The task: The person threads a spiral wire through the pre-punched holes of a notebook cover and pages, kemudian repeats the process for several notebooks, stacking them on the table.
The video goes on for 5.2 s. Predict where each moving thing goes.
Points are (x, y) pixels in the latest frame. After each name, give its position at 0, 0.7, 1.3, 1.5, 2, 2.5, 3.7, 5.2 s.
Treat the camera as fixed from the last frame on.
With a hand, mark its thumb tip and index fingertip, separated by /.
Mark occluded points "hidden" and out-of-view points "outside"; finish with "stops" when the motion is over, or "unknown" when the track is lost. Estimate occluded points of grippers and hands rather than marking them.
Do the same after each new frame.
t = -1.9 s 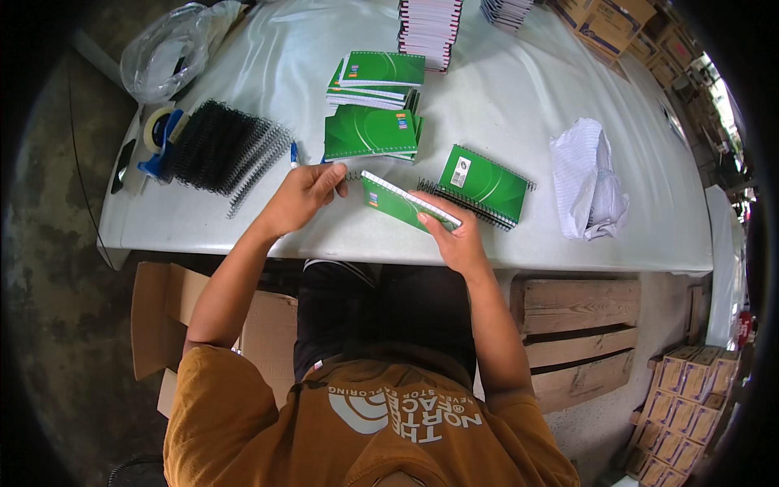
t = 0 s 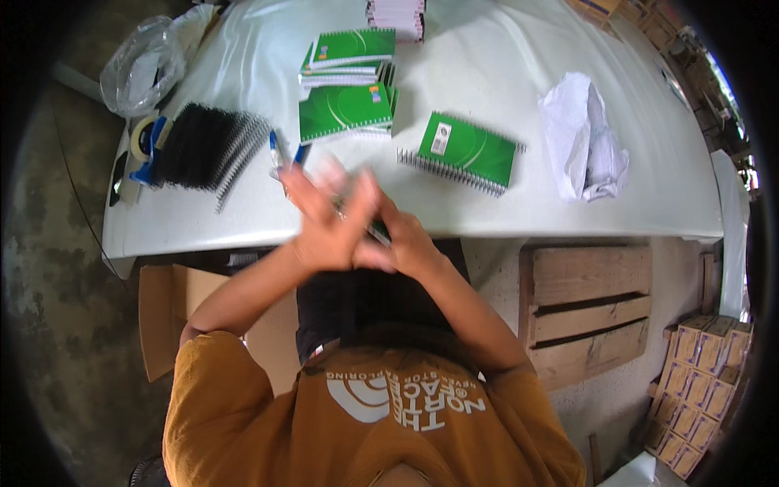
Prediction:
green notebook: (371, 224) (374, 206) (451, 109) (470, 141) stops
green notebook: (346, 111) (346, 111) (346, 111) (346, 111) (347, 136) (389, 176) (395, 186) (371, 224)
black spiral wire: (341, 201) (349, 191) (480, 90) (477, 118) stops
black spiral wire: hidden hidden hidden hidden hidden hidden (297, 155) (334, 199)
left hand: (387, 275)/(378, 197) (394, 221)/(393, 202) (445, 136)/(434, 101) (466, 167)/(476, 138) (339, 159)/(348, 145) (246, 136)/(241, 135) (333, 170)/(340, 150) (374, 291)/(366, 216)
right hand: (358, 234)/(365, 175) (368, 214)/(387, 152) (514, 155)/(521, 137) (530, 171)/(533, 154) (365, 220)/(387, 170) (393, 194)/(380, 171) (405, 199)/(396, 176) (365, 233)/(354, 196)

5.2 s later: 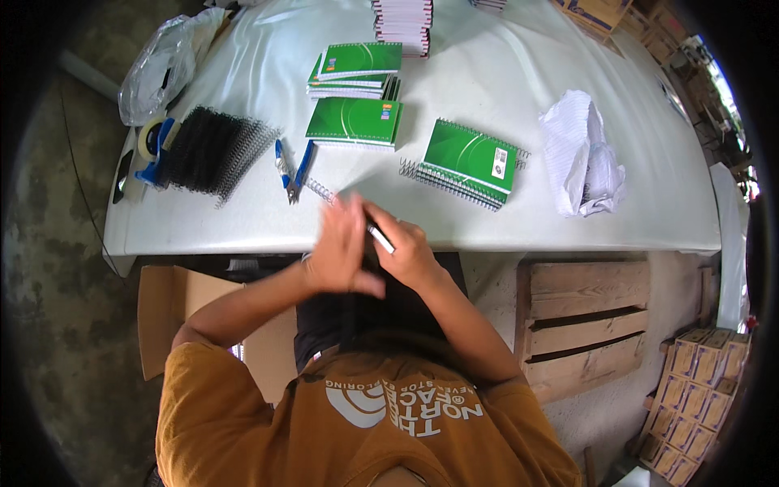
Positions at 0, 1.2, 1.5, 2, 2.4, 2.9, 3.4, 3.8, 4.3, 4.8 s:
green notebook: (376, 235) (474, 165) (470, 153) (476, 158) (470, 157) (479, 154) stops
green notebook: (353, 122) (353, 122) (353, 122) (353, 122) (353, 122) (346, 132) (392, 195) (393, 193) (391, 192) (382, 210)
black spiral wire: (341, 208) (464, 156) (458, 174) (463, 177) (455, 177) (466, 174) stops
black spiral wire: hidden hidden hidden hidden hidden hidden (255, 157) (294, 177) (303, 183) (323, 167)
left hand: (375, 300)/(370, 226) (430, 159)/(428, 135) (439, 186)/(431, 151) (444, 192)/(426, 143) (443, 191)/(429, 131) (344, 159)/(344, 133) (258, 151)/(251, 151) (293, 159)/(301, 164) (333, 158)/(325, 181) (363, 257)/(355, 188)
right hand: (369, 243)/(361, 207) (471, 175)/(482, 160) (489, 206)/(512, 176) (473, 207)/(532, 155) (474, 207)/(497, 138) (406, 226)/(448, 148) (400, 211)/(390, 189) (403, 202)/(394, 182) (404, 204)/(394, 183) (395, 219)/(385, 197)

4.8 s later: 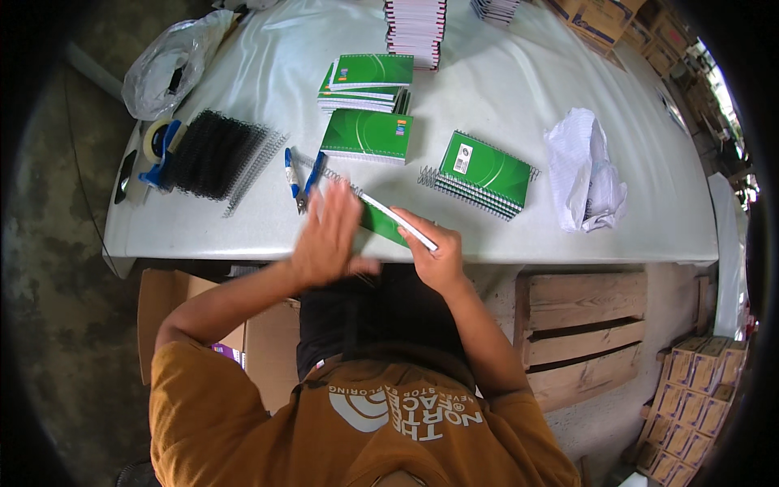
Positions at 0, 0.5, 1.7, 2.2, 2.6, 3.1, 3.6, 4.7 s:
green notebook: (392, 223) (365, 258) (380, 236) (379, 237) (471, 149) (486, 162) stops
green notebook: (366, 135) (366, 135) (366, 135) (366, 135) (366, 135) (371, 133) (400, 212) (414, 202)
black spiral wire: (335, 178) (311, 222) (358, 222) (349, 224) (506, 140) (499, 143) stops
black spiral wire: hidden hidden hidden hidden hidden hidden (258, 156) (333, 196)
left hand: (371, 268)/(366, 199) (363, 269)/(338, 199) (391, 260)/(401, 240) (393, 247)/(395, 236) (463, 175)/(444, 136) (382, 154)/(389, 124) (264, 159)/(251, 149) (369, 193)/(369, 165)
right hand: (405, 232)/(396, 210) (388, 257)/(369, 235) (374, 248)/(397, 192) (379, 243)/(394, 190) (510, 193)/(522, 164) (537, 233)/(565, 207) (417, 225)/(409, 204) (425, 215)/(420, 190)

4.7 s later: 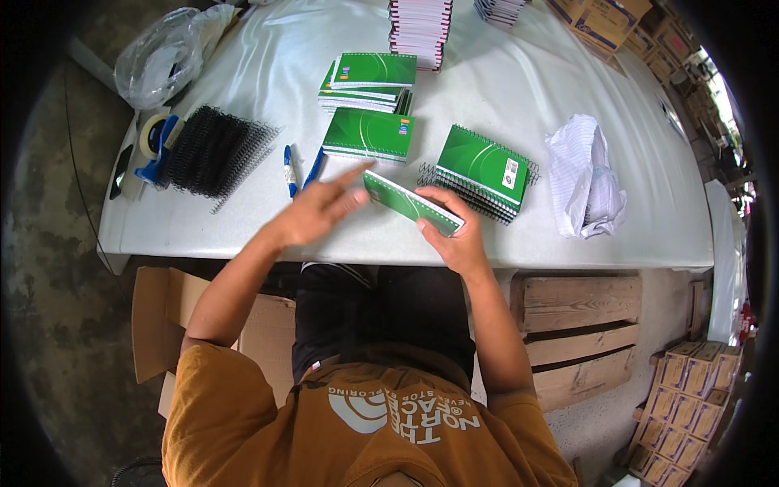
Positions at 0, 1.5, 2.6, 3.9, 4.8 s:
green notebook: (411, 205) (396, 229) (381, 253) (388, 251) (395, 221)
black spiral wire: (329, 197) (328, 185) (319, 206) (353, 222) (376, 208)
left hand: (366, 195)/(366, 165) (362, 208)/(387, 144) (382, 302)/(347, 215) (407, 284)/(397, 202) (407, 234)/(420, 220)
right hand: (422, 217)/(417, 192) (411, 236)/(402, 214) (377, 250)/(377, 210) (365, 248)/(396, 194) (384, 228)/(386, 210)

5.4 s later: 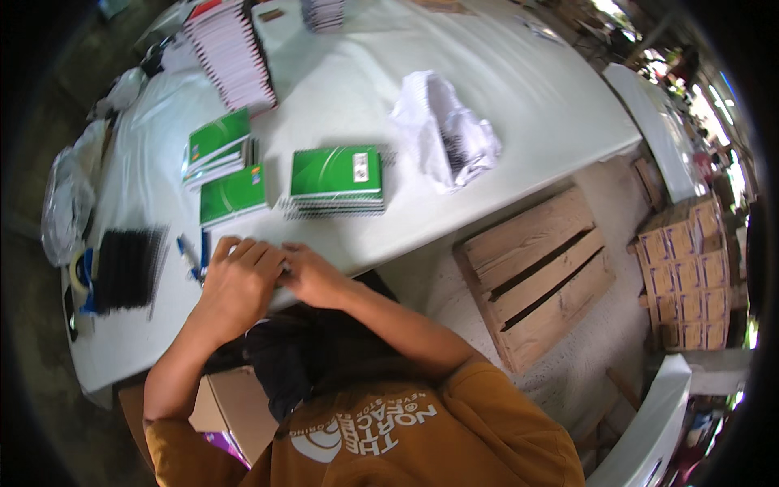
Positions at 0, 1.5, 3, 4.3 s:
green notebook: (278, 267) (339, 165) stops
green notebook: (234, 195) (236, 207) (281, 247) (270, 308)
black spiral wire: (243, 268) (322, 182) stops
black spiral wire: hidden hidden (200, 274) (216, 299)
left hand: (278, 272)/(283, 261) (217, 199)/(220, 197) (222, 227)/(222, 258) (295, 329)/(224, 261)
right hand: (272, 279)/(267, 264) (263, 271)/(239, 230) (297, 250)/(282, 235) (280, 302)/(251, 288)

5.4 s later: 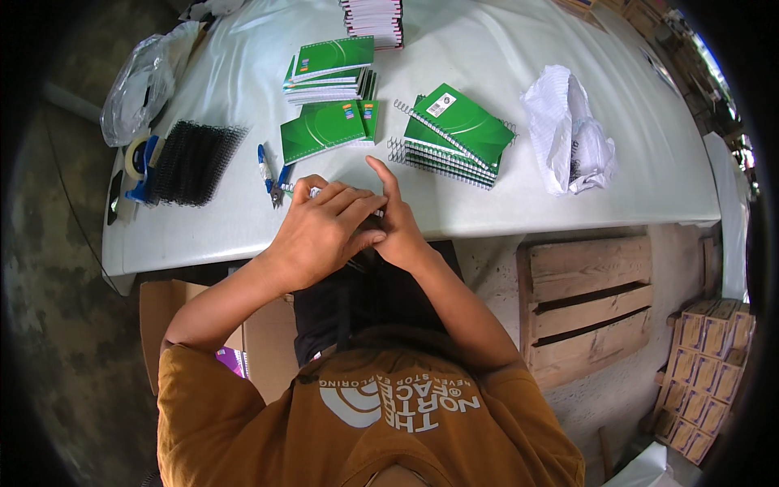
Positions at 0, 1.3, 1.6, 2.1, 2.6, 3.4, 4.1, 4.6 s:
green notebook: (359, 217) (458, 128) stops
green notebook: (323, 130) (323, 130) (316, 129) (368, 184) (373, 180) (371, 184) (360, 225) (357, 235)
black spiral wire: (331, 201) (470, 110) stops
black spiral wire: hidden hidden hidden (225, 159) (279, 172) (291, 165) (310, 195) (315, 208)
left hand: (375, 229)/(378, 210) (422, 124)/(406, 133) (327, 143)/(323, 124) (235, 151)/(222, 152) (294, 156)/(305, 162) (317, 166)/(316, 152) (359, 301)/(355, 234) (368, 303)/(355, 233)
right hand: (353, 221)/(377, 155) (476, 139)/(494, 139) (439, 184)/(463, 168) (380, 191)/(369, 176) (384, 190)/(377, 167) (382, 193)/(373, 174) (370, 234)/(349, 211) (358, 233)/(343, 198)

